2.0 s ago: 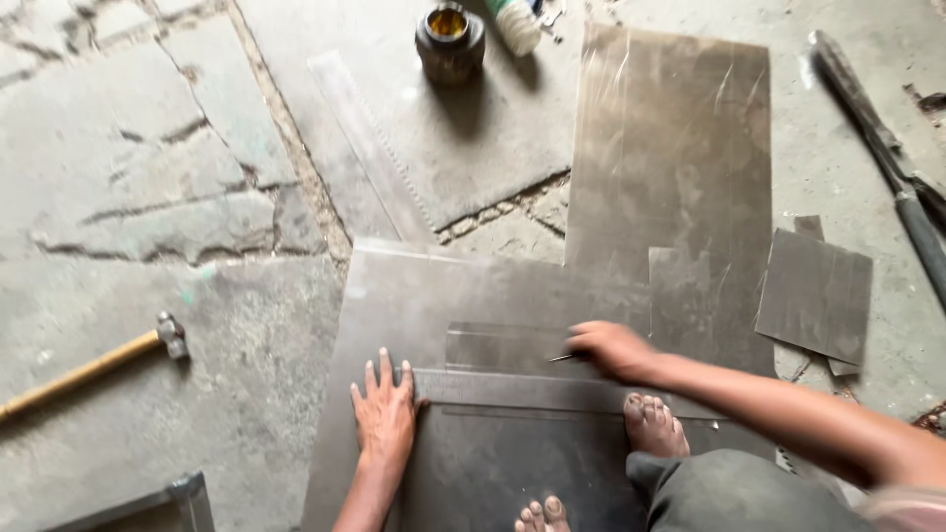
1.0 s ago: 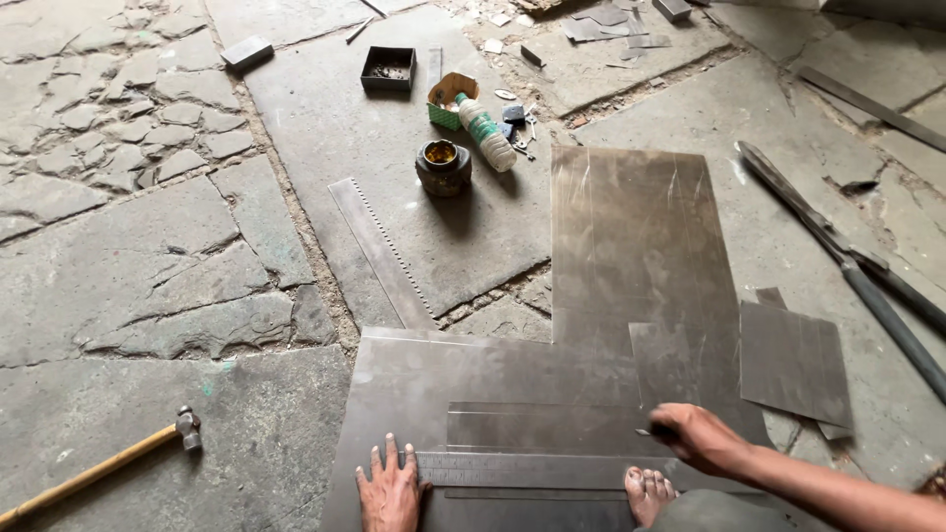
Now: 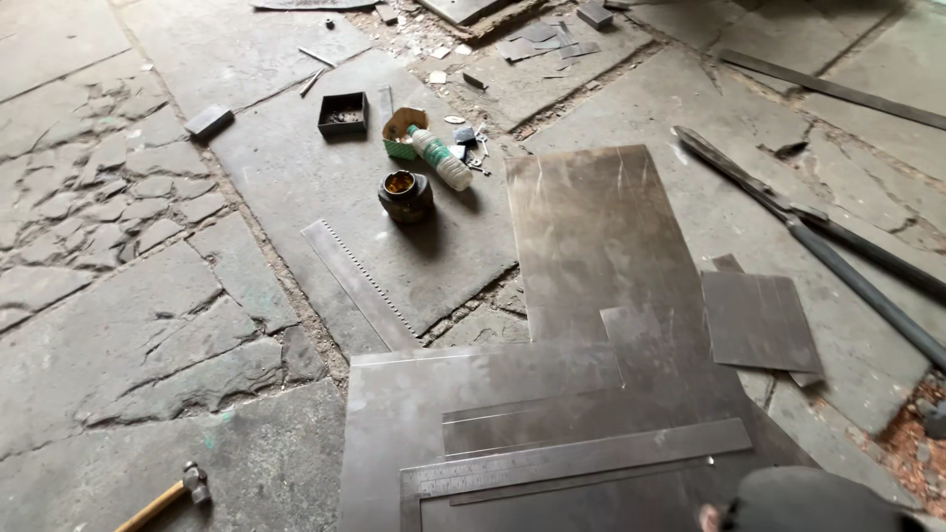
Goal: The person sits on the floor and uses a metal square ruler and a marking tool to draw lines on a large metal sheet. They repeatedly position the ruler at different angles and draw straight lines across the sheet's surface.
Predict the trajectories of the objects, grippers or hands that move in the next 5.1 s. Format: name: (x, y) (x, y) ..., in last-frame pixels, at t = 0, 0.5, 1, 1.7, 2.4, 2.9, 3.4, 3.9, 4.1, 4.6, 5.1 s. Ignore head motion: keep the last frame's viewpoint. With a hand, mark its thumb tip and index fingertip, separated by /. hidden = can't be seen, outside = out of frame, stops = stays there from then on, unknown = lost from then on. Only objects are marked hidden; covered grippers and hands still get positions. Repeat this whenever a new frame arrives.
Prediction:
L-shaped steel square ruler: (550, 463) (550, 463) (577, 465) (545, 476) (343, 526) outside (313, 449) (327, 496) (324, 491) (363, 479) (493, 507)
thin dark marking tool: hidden hidden hidden hidden hidden (669, 473) (684, 501) (655, 508) (661, 508) (625, 497) hidden
L-shaped metal sheet with scribed lines: (610, 414) (610, 414) (610, 414) (610, 414) (610, 414) (610, 414) (610, 414) (610, 414) (565, 439) (574, 423) (541, 379)
left hand: (528, 498)/(512, 487) (505, 490)/(506, 488) (442, 456)/(456, 422) (497, 498)/(517, 508) (332, 508)/(355, 507) outside (357, 497)/(316, 479) (366, 518)/(336, 496) (364, 515)/(333, 497) (394, 512)/(359, 475) outside/(478, 501)
right hand: (647, 509)/(632, 472) (710, 485)/(698, 426) (737, 471)/(724, 424) (715, 472)/(694, 429) (697, 474)/(724, 448) (648, 482)/(663, 451) (663, 507)/(684, 465) (640, 517)/(652, 477) (639, 514)/(639, 505) (624, 462)/(607, 478) (551, 517)/(525, 450)

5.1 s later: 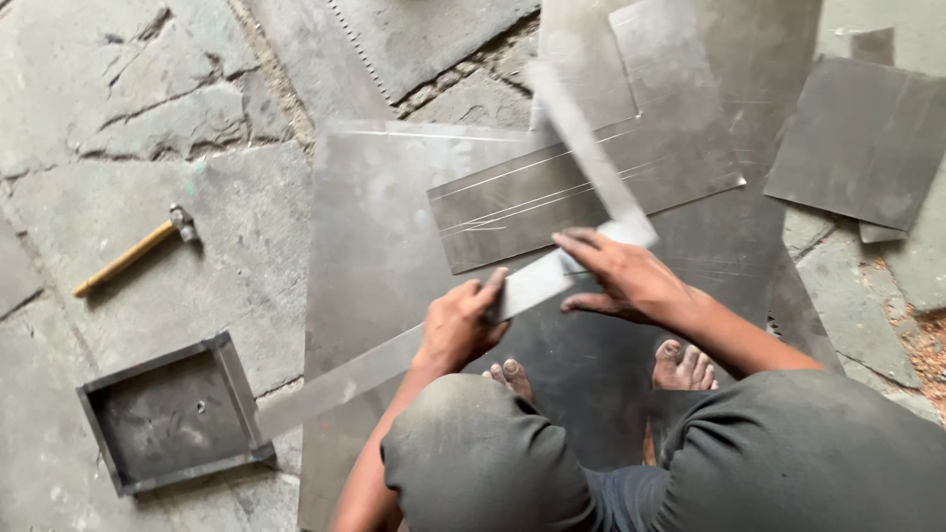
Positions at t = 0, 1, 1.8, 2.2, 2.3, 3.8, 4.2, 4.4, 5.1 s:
L-shaped steel square ruler: (510, 293) (513, 182) (512, 188) (512, 190) (511, 189) (484, 192) (502, 184) (501, 187) (489, 204)
thin dark marking tool: hidden hidden hidden hidden hidden (679, 173) (654, 170) (670, 180) (709, 191)
left hand: (506, 324)/(503, 268) (426, 224)/(416, 198) (428, 230)/(413, 203) (428, 233)/(415, 204) (427, 234)/(414, 206) (420, 228)/(431, 189) (424, 223)/(440, 187) (424, 222)/(441, 187) (425, 254)/(423, 214)
right hand: (572, 305)/(566, 235) (576, 177)/(578, 148) (576, 182)/(574, 154) (578, 183)/(574, 156) (580, 178)/(574, 157) (677, 175)/(674, 164) (653, 167)/(650, 161) (662, 178)/(658, 168) (702, 196)/(705, 186)

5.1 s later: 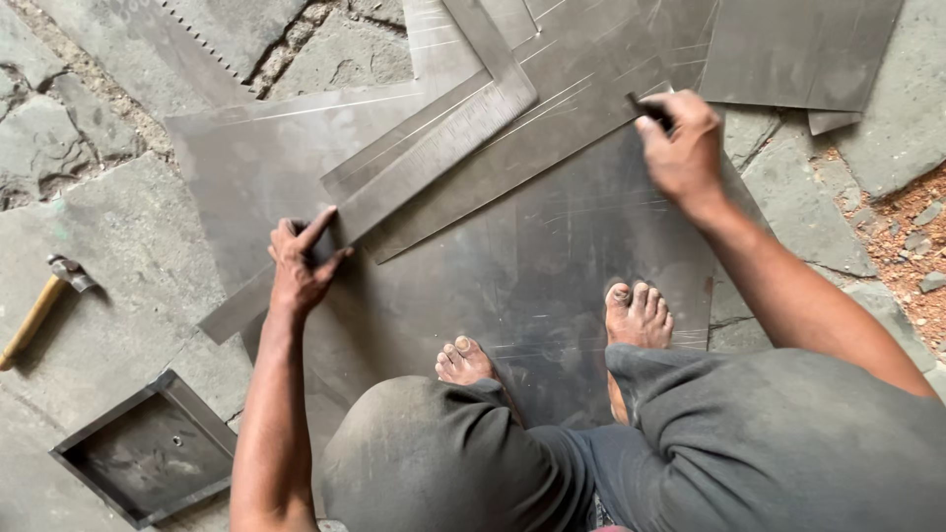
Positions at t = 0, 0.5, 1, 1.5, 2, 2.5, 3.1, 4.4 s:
L-shaped steel square ruler: (406, 177) (427, 197) (429, 195) (434, 194) (429, 195) stops
thin dark marking tool: (650, 111) (598, 79) (564, 60) (575, 68) (600, 137) (573, 99) (578, 82) (658, 100)
left hand: (351, 256)/(333, 212) (365, 259)/(362, 210) (366, 257)/(366, 208) (365, 259)/(367, 210) (366, 259)/(366, 210) (364, 258)/(366, 208) (360, 260)/(366, 210) (362, 254)/(352, 206)
right hand: (643, 119)/(645, 104) (592, 85)/(591, 70) (563, 65)/(553, 59) (574, 68)/(572, 81) (593, 129)/(587, 123) (584, 110)/(578, 101) (580, 94)/(565, 79) (665, 121)/(659, 105)

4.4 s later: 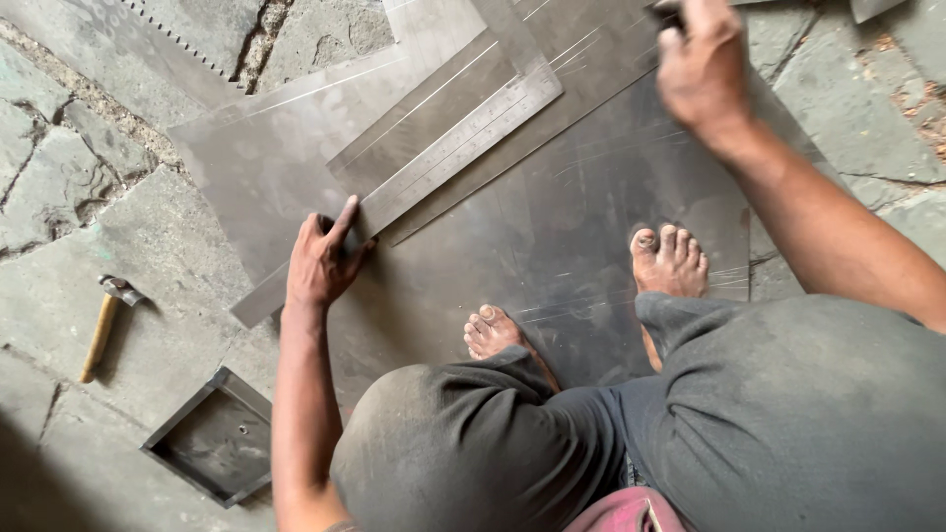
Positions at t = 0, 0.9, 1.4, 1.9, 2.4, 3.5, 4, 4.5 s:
L-shaped steel square ruler: (424, 174) (388, 270) (387, 270) (383, 261) (385, 263) (395, 264) (381, 257) (227, 273)
thin dark marking tool: (665, 15) (700, 2) (684, 10) (676, 20) (677, 18) outside outside (658, 71)
L-shaped metal sheet with scribed lines: (559, 59) (534, 64) (526, 65) (529, 51) (526, 52) (521, 55) (528, 48) (506, 88)
left hand: (372, 242)/(352, 195) (396, 331)/(364, 341) (399, 327)/(371, 337) (398, 328)/(371, 341) (400, 332)/(371, 345) (406, 318)/(377, 328) (396, 319)/(370, 331) (318, 335)/(314, 343)
right hand: (676, 39)/(667, 21) (667, 17)/(676, 16) (655, 24)/(659, 18) (650, 29)/(652, 28) (653, 27)/(653, 32) (671, 8)/(673, 8) (675, 15)/(678, 11) (637, 94)/(650, 96)

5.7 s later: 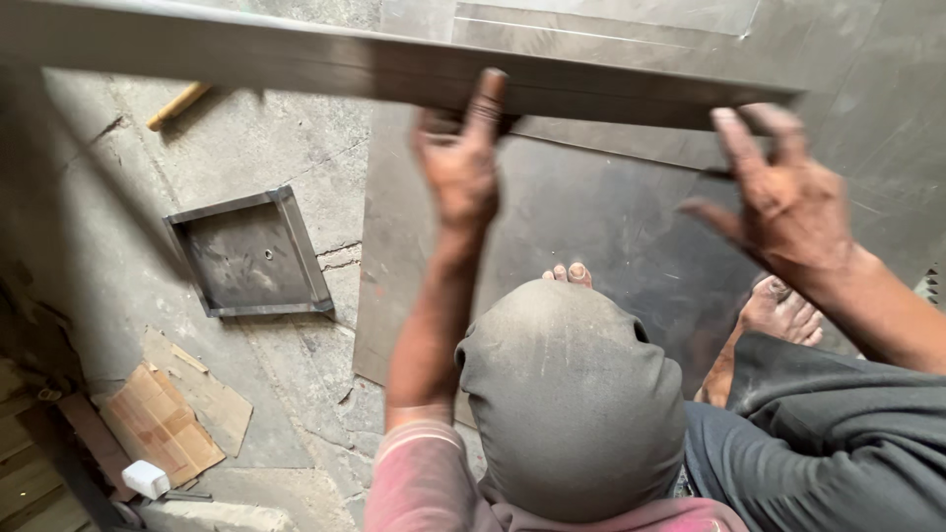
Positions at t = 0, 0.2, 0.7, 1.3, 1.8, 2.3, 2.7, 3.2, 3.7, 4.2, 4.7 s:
L-shaped steel square ruler: (370, 66) (560, 147) (579, 165) (585, 152) (582, 150) (586, 145) (587, 144) (592, 148) (585, 145) (590, 141) (576, 145)
left hand: (486, 93)/(469, 74) (559, 140)/(552, 173) (602, 184)/(594, 210) (437, 140)/(408, 86) (426, 137)/(403, 83) (427, 135)/(399, 81) (429, 132)/(400, 79) (424, 136)/(398, 82) (430, 133)/(402, 82) (423, 130)/(399, 75) (413, 133)/(386, 81)
right hand: (686, 210)/(729, 112) (807, 227)/(838, 161) (815, 251)/(841, 220) (818, 228)/(852, 186) (804, 230)/(847, 184) (798, 217)/(837, 173) (796, 217)/(835, 173) (800, 219)/(838, 169) (803, 213)/(840, 186) (803, 218)/(840, 175) (785, 216)/(822, 167)

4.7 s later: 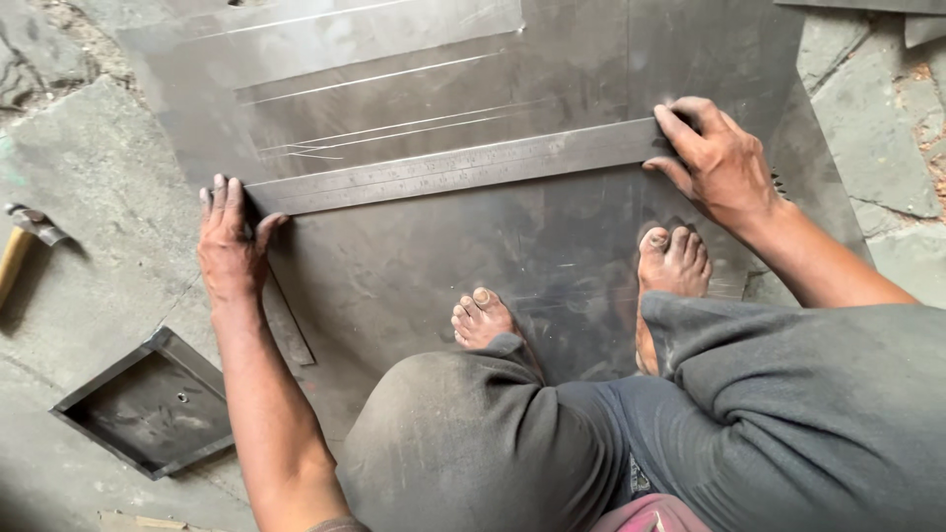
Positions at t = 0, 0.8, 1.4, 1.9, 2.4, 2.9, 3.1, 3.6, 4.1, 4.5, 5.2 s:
L-shaped steel square ruler: (432, 173) (396, 222) (359, 235) (368, 208) (358, 186) (348, 175) (343, 168) (347, 164) (358, 168) (353, 161) (341, 168)
L-shaped metal sheet with scribed lines: (514, 89) (514, 89) (511, 103) (796, 107) (767, 228) (750, 176) (753, 176) (764, 205) (743, 217) (759, 202) (750, 170)
left hand: (284, 216)/(232, 180) (421, 246)/(417, 205) (385, 254)/(366, 214) (407, 222)/(361, 172) (390, 204)/(349, 147) (373, 186)/(326, 140) (369, 183)/(319, 132) (372, 179)/(327, 128) (384, 188)/(340, 129) (378, 177)/(333, 125) (368, 183)/(317, 133)
right hand: (650, 166)/(660, 110) (620, 230)/(618, 185) (494, 105)/(497, 23) (686, 194)/(706, 197) (654, 299)/(654, 306) (666, 267)/(659, 273) (669, 263)/(657, 271) (660, 277)/(671, 278) (636, 311)/(644, 317) (653, 279)/(656, 285) (669, 260)/(663, 267)

